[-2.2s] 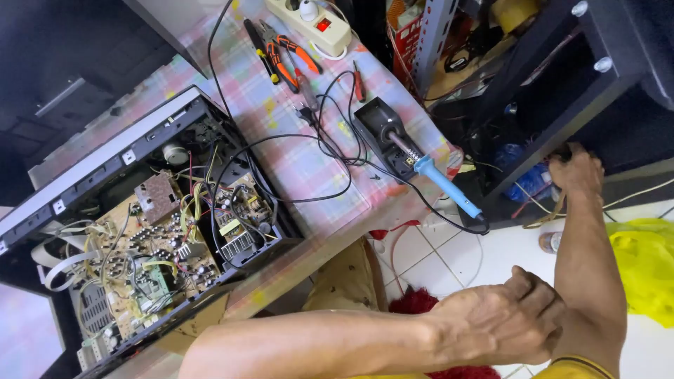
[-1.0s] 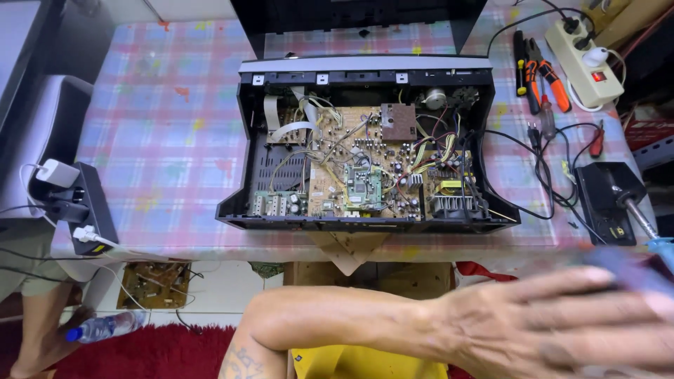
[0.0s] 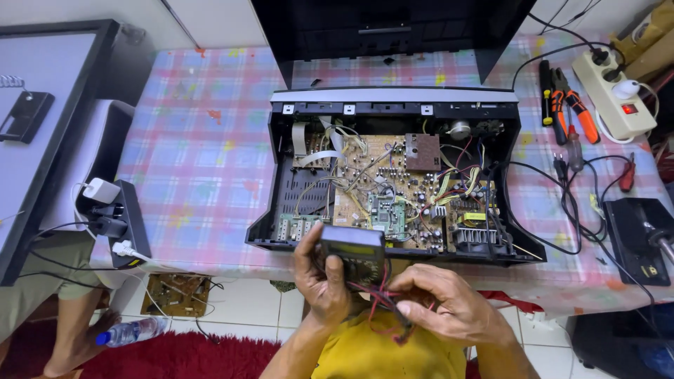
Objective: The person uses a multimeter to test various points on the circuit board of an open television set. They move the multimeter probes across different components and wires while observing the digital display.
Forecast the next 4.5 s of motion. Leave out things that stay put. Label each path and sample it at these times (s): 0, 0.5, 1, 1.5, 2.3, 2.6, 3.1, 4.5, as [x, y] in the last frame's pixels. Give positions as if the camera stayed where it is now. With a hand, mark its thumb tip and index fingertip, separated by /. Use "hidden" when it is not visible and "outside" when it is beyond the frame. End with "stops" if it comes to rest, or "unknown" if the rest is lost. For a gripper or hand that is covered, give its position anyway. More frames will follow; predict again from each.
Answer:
black digital multimeter: [353, 261] [420, 282] [443, 296] [494, 333] [282, 220] [246, 178] [228, 115] [419, 152]
red test probe with lead: [388, 305] hidden hidden hidden [453, 322] [465, 332] [658, 338] outside
black test probe with lead: [401, 320] hidden hidden hidden [451, 320] [476, 336] [663, 337] [598, 312]
left hand: [332, 263]/[323, 232] [407, 307]/[399, 277] [426, 319]/[417, 285] [452, 348]/[452, 300] [285, 257]/[291, 235] [243, 224]/[274, 196] [229, 144]/[244, 127] [410, 172]/[395, 123]
right hand: [402, 305]/[394, 293] [486, 338]/[446, 269] [464, 321]/[463, 290] [518, 359]/[508, 330] [444, 332]/[434, 304] [451, 336]/[444, 325] [653, 332]/[655, 324] outside/[626, 358]

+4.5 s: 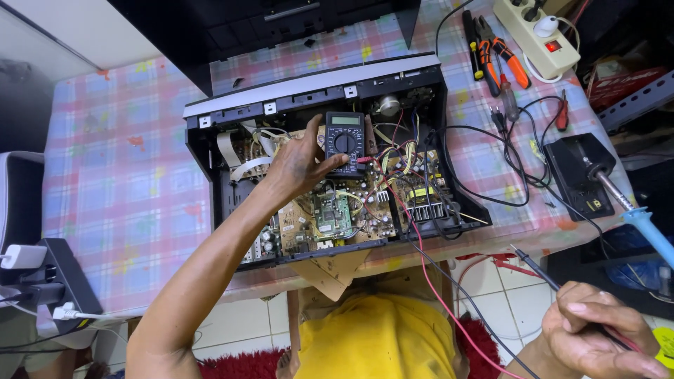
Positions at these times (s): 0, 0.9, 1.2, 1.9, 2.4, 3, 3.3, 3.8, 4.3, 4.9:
black digital multimeter: [344, 143] [335, 118] [332, 120] [318, 124] [318, 124] [329, 115] stops
red test probe with lead: [621, 339] [606, 352] [479, 274] [304, 232] [353, 67] [348, 85] [346, 107] [346, 106] [346, 109] [340, 109]
black test probe with lead: [541, 273] [525, 262] [458, 254] [321, 224] [280, 142] [294, 127] [289, 125] [289, 120] [286, 132] [285, 131]
left hand: [346, 163]/[320, 114] [335, 143]/[322, 138] [340, 157]/[315, 112] [348, 225]/[356, 217] [294, 116]/[300, 84] [309, 109]/[314, 96] [305, 109]/[318, 100] [305, 107]/[319, 99] [301, 113]/[314, 101] [300, 114]/[312, 101]
right hand: [651, 374]/[574, 311] [617, 377]/[554, 316] [468, 371]/[456, 338] [333, 272]/[345, 226] [346, 63]/[346, 61] [342, 95]/[347, 91] [341, 127]/[348, 121] [337, 122]/[341, 114] [335, 122]/[340, 113] [338, 119]/[335, 110]

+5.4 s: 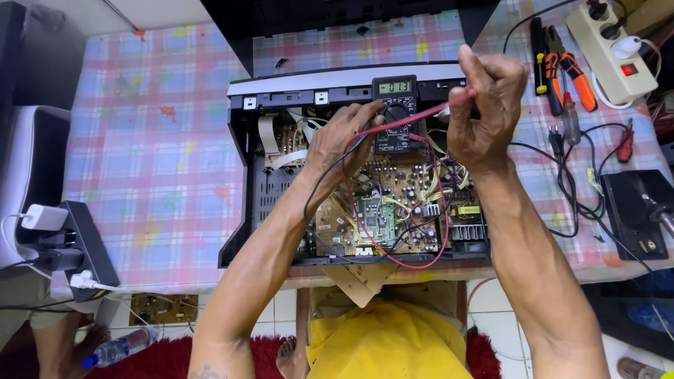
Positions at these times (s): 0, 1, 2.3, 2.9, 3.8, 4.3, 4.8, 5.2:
red test probe with lead: [455, 101] [519, 166] [566, 193] [491, 147] [535, 170] [522, 202] [530, 211] [512, 228]
black test probe with lead: [361, 137] [360, 136] [418, 184] [454, 197] [415, 216] [435, 201] [427, 208] [418, 220]
black power cord: [559, 174] [559, 174] [557, 212] [567, 182] stops
left hand: [378, 122]/[381, 103] [389, 128]/[405, 110] [405, 183]/[445, 165] [430, 241]/[458, 209] [436, 229]/[448, 191] [426, 230]/[439, 210] [428, 224]/[436, 214] [433, 214]/[455, 199]
right hand: [462, 92]/[468, 54] [538, 162]/[517, 158] [559, 192]/[550, 182] [481, 156]/[467, 161] [538, 176]/[527, 164] [524, 204]/[510, 196] [540, 212]/[519, 205] [521, 230]/[500, 224]

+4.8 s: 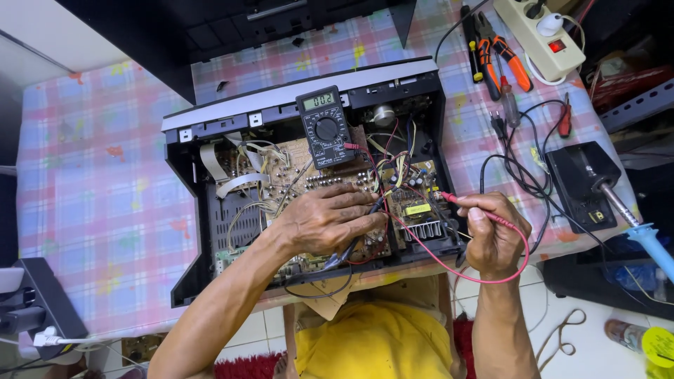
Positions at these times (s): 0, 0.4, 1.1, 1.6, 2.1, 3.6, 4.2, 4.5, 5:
red test probe with lead: [465, 205] [451, 224] [462, 228] [463, 221] [474, 205] [464, 214] [446, 215] [452, 223] [452, 223]
black test probe with lead: [369, 216] [358, 231] [352, 199] [401, 186] [404, 182] [397, 168] [394, 166] stops
left hand: [371, 232]/[378, 221] [372, 222]/[391, 204] [369, 201]/[381, 190] [412, 194]/[417, 188] [410, 184]/[410, 176] [404, 182]/[401, 167] [402, 179]/[399, 160] [392, 173]/[390, 164] [394, 176]/[392, 169]
right hand: [473, 205]/[456, 201] [458, 226]/[442, 221] [468, 226]/[452, 227] [474, 221]/[454, 221] [489, 205]/[469, 201] [466, 225]/[455, 211] [456, 223]/[444, 214] [463, 231]/[449, 224] [460, 223]/[444, 218]

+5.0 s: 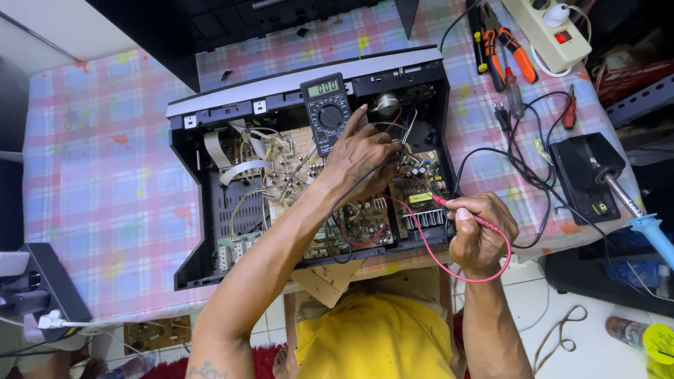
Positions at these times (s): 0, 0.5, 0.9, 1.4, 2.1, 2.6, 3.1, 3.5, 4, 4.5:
red test probe with lead: [455, 208] [453, 202] [449, 201] [446, 199] [447, 198] [438, 187] [428, 178] [418, 181] stops
right hand: [463, 208]/[447, 204] [456, 198]/[443, 197] [451, 198]/[437, 197] [449, 196]/[436, 195] [449, 195]/[436, 194] [438, 188]/[431, 183] [423, 182]/[419, 175] [413, 188]/[408, 179] stops

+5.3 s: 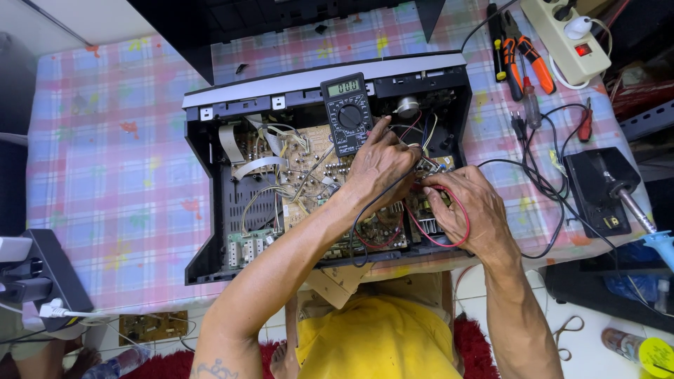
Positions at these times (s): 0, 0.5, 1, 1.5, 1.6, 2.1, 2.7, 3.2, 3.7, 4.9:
red test probe with lead: [433, 186] [434, 186] [444, 185] [440, 185] [440, 185] [440, 186] [448, 187] [469, 174] [469, 171] [507, 182]
right hand: [433, 194]/[425, 185] [434, 195]/[427, 186] [441, 190]/[436, 184] [439, 193]/[434, 186] [439, 193]/[433, 186] [440, 194]/[435, 187] [448, 188]/[443, 185] [477, 175]/[473, 175] [476, 172]/[467, 169] [487, 208]/[490, 194]

